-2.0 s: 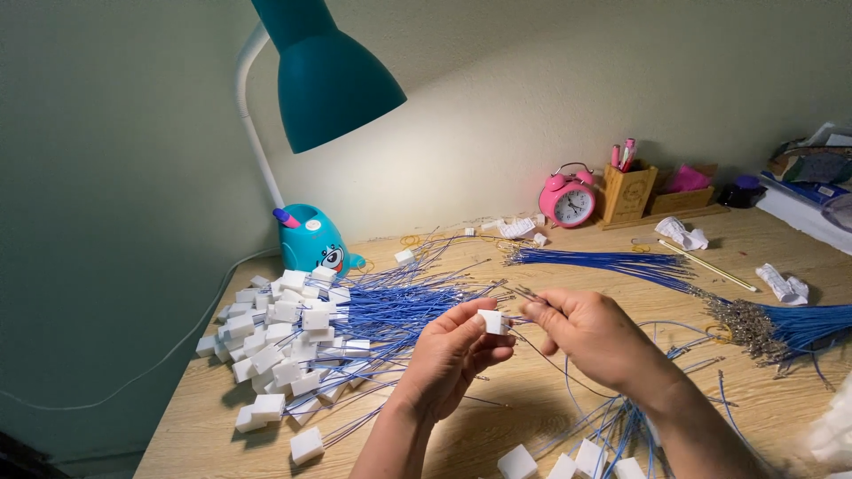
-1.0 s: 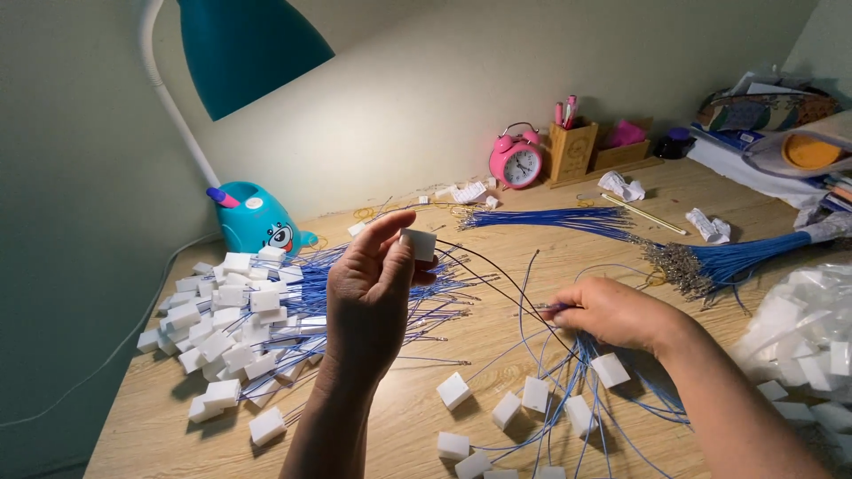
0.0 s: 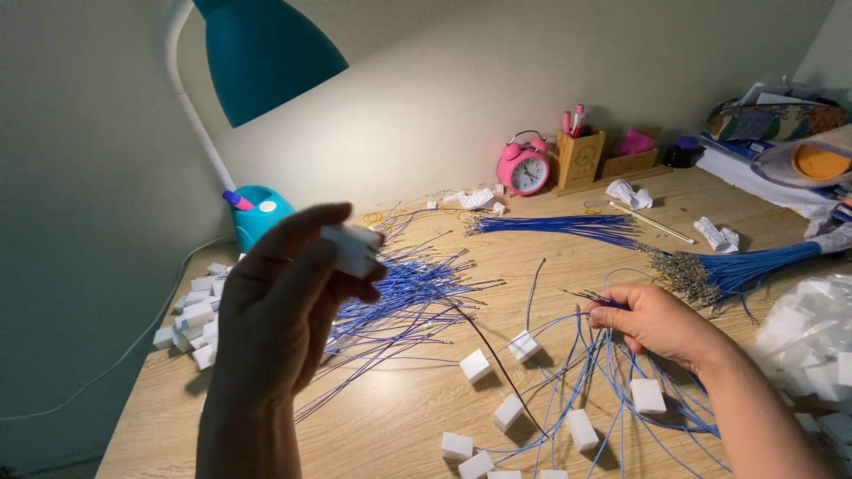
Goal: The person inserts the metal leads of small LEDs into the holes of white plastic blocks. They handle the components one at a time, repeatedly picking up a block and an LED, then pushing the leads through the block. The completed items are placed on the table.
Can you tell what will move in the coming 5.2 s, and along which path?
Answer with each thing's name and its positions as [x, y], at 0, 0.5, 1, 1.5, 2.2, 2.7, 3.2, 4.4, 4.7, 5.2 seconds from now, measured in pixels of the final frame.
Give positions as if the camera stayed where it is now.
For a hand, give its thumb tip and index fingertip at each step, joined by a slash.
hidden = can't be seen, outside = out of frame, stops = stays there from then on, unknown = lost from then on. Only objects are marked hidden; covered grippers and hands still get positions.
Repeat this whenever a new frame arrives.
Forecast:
white plastic block with wires: [351, 249] [245, 282] hidden hidden hidden hidden hidden hidden hidden hidden
white plastic block with wires: [475, 366] [475, 366] [464, 367] [445, 284] [450, 295] [447, 289] [395, 280] [435, 285] [440, 285] [446, 289]
small bunch of dark wires with metal tips: [596, 299] [594, 294] [535, 288] [516, 259] [506, 270] [514, 253] [537, 241] [500, 264] [493, 269] [492, 274]
left hand: [330, 245]/[347, 214] [237, 280]/[239, 274] [479, 395]/[463, 357] [460, 295]/[458, 267] [450, 289]/[457, 284] [447, 294]/[454, 276] [408, 295]/[408, 271] [436, 296]/[445, 270] [439, 294]/[450, 271] [443, 292]/[456, 277]
right hand: [592, 313]/[585, 317] [601, 292]/[609, 316] [537, 289]/[540, 306] [503, 265]/[518, 287] [482, 280]/[484, 295] [494, 262]/[498, 277] [529, 260]/[522, 275] [484, 276]/[495, 287] [480, 282]/[486, 290] [483, 286]/[485, 292]

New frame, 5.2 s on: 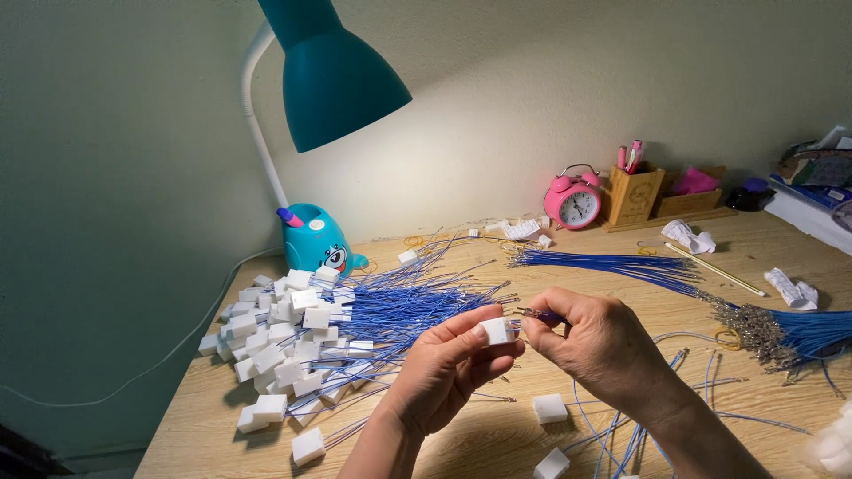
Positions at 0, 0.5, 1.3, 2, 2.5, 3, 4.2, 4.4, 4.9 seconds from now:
white plastic block with wires: [497, 331] [497, 331] [501, 334] [386, 271] [307, 280] [364, 302] stops
white plastic block with wires: [549, 408] [549, 408] [549, 408] [549, 408] [549, 408] [541, 395] [492, 338] stops
small bunch of dark wires with metal tips: [541, 315] [537, 319] [534, 320] [586, 301] [627, 252] [598, 259] [545, 320] stops
left hand: [487, 329]/[500, 313] [486, 330]/[498, 315] [494, 330]/[504, 317] [381, 266]/[393, 252] [312, 282]/[308, 261] [552, 409]/[545, 388] [483, 336]/[496, 317] stops
right hand: [529, 327]/[531, 333] [518, 334]/[524, 335] [523, 329]/[526, 335] [574, 314]/[558, 312] [628, 262]/[628, 284] [594, 275]/[592, 291] [533, 329]/[541, 339] [533, 329]/[544, 342] [534, 334]/[548, 349]

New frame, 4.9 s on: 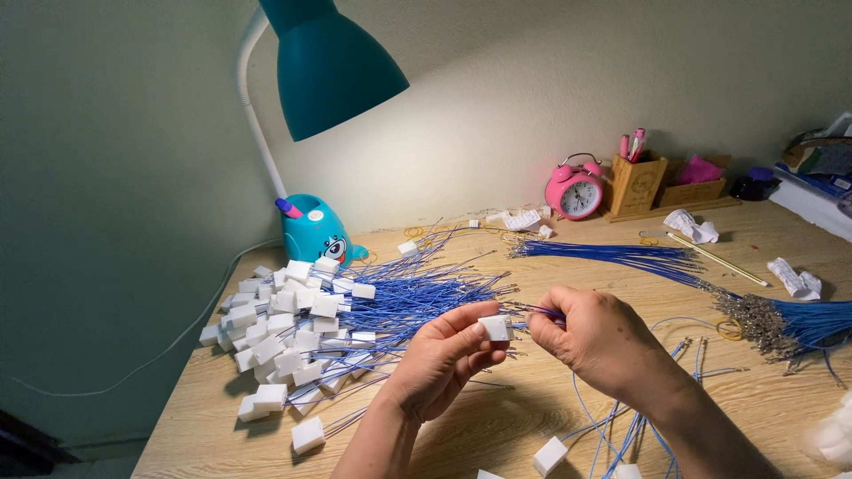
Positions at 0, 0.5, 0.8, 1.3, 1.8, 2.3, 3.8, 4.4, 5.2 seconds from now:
white plastic block with wires: [494, 327] [500, 331] [504, 333] [496, 335] [496, 335] [362, 269] hidden hidden hidden
white plastic block with wires: [713, 461] [713, 461] [713, 461] [713, 461] [713, 461] [713, 461] [703, 415] [472, 335] [478, 327]
small bunch of dark wires with metal tips: [543, 311] [536, 314] [535, 315] [531, 319] [528, 321] [607, 284] [600, 264] [515, 319] [506, 323]
left hand: [485, 327]/[497, 308] [490, 331]/[502, 313] [496, 332]/[504, 316] [491, 330]/[500, 320] [490, 332]/[499, 320] [356, 265]/[367, 255] [695, 455]/[694, 404] [492, 327]/[492, 323] [490, 329]/[493, 330]
right hand: [532, 322]/[545, 338] [519, 324]/[532, 341] [523, 324]/[534, 336] [513, 326]/[519, 342] [511, 325]/[522, 345] [604, 292]/[602, 311] [608, 270]/[594, 273] [518, 331]/[522, 336] [509, 335]/[507, 342]

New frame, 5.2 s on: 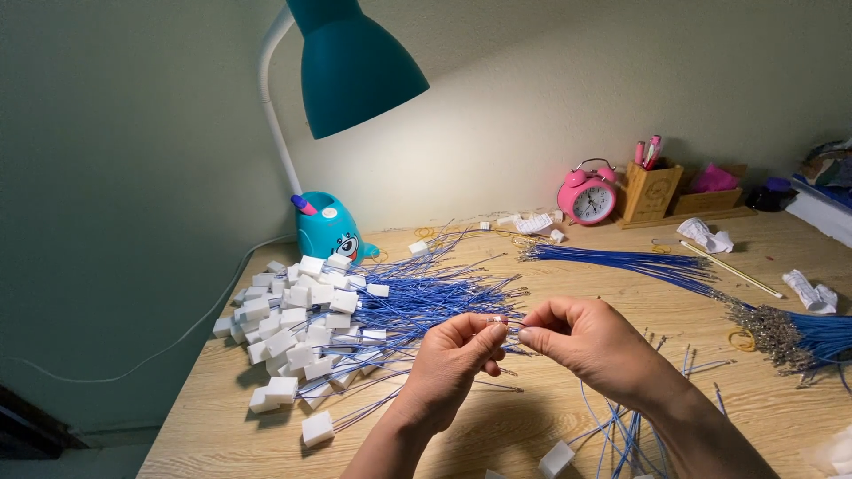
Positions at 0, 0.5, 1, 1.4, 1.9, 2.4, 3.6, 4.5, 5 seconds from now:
white plastic block with wires: [495, 323] [490, 331] [497, 336] [495, 328] [500, 333] [502, 339] [508, 341] stops
small bunch of dark wires with metal tips: [520, 322] [546, 304] [545, 316] [548, 294] [547, 299] [550, 317] [547, 317] [542, 321] [540, 321]
left hand: [504, 327]/[507, 329] [489, 334]/[498, 314] [491, 335]/[499, 317] [490, 335]/[494, 315] [488, 333]/[488, 317] [498, 343]/[496, 316] [503, 346]/[499, 318] [507, 350]/[504, 323] [506, 345]/[497, 318]
right hand: [523, 334]/[520, 341] [534, 324]/[540, 331] [528, 333]/[539, 346] [548, 308]/[550, 320] [547, 316]/[550, 328] [536, 330]/[546, 348] [534, 329]/[549, 349] [532, 332]/[541, 346] [531, 334]/[544, 352]

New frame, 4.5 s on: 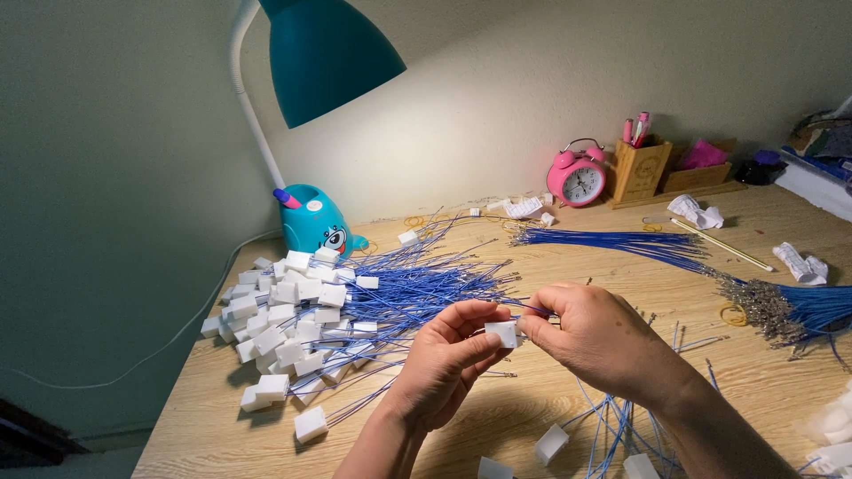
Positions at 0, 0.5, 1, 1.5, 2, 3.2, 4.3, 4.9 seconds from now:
white plastic block with wires: [501, 334] [501, 330] [497, 330] [497, 330] [493, 326] [330, 261] hidden hidden
white plastic block with wires: [551, 443] [551, 443] [551, 443] [551, 443] [551, 443] [551, 443] [468, 272] [466, 315]
small bunch of dark wires with metal tips: [531, 307] [529, 307] [525, 300] [520, 301] [518, 307] [602, 231] [568, 319] [582, 259]
left hand: [497, 338]/[494, 311] [496, 333]/[486, 306] [492, 334]/[488, 304] [492, 334]/[491, 307] [490, 330]/[488, 302] [329, 275]/[330, 256] [488, 288]/[486, 258] [471, 324]/[476, 295]
right hand: [522, 319]/[531, 333] [521, 321]/[534, 339] [520, 321]/[529, 338] [519, 317]/[530, 336] [512, 318]/[516, 336] [605, 246]/[600, 266] [578, 328]/[580, 349] [595, 281]/[579, 267]

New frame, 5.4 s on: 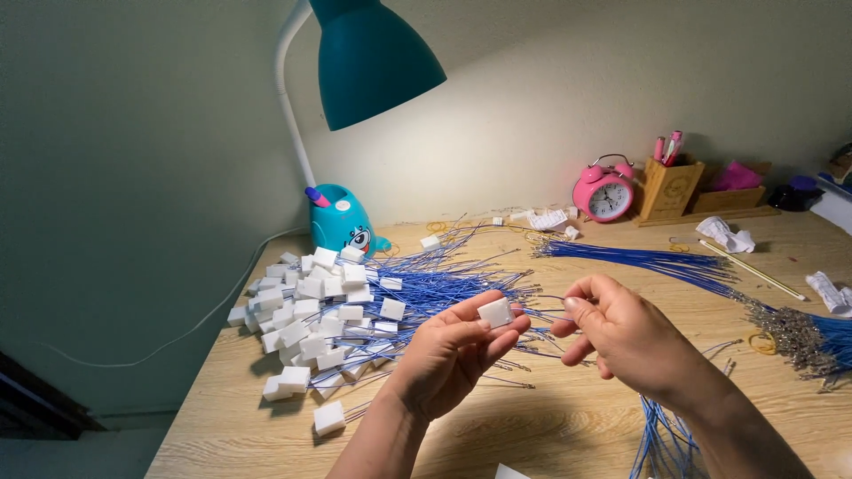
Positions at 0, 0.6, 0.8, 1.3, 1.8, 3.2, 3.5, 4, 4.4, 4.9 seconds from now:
white plastic block with wires: [495, 314] [516, 327] [515, 334] [519, 336] [519, 335] [522, 336] [521, 335] [527, 341] [526, 335] [524, 335]
small bunch of dark wires with metal tips: [559, 298] [566, 281] [566, 285] [564, 319] [558, 322] [552, 327] [551, 329] [548, 330] [540, 324] [538, 322]
left hand: [496, 328]/[501, 295] [510, 336]/[507, 313] [515, 348]/[506, 309] [511, 337]/[519, 319] [509, 337]/[520, 317] [512, 339]/[521, 317] [513, 335]/[521, 316] stops
right hand: [568, 301]/[563, 313] [575, 291]/[570, 290] [575, 291]/[570, 301] [573, 324]/[578, 339] [570, 329]/[573, 338] [559, 326]/[573, 349] [561, 331]/[575, 354] [552, 330]/[564, 353] [540, 327]/[555, 343] [540, 326]/[547, 344]

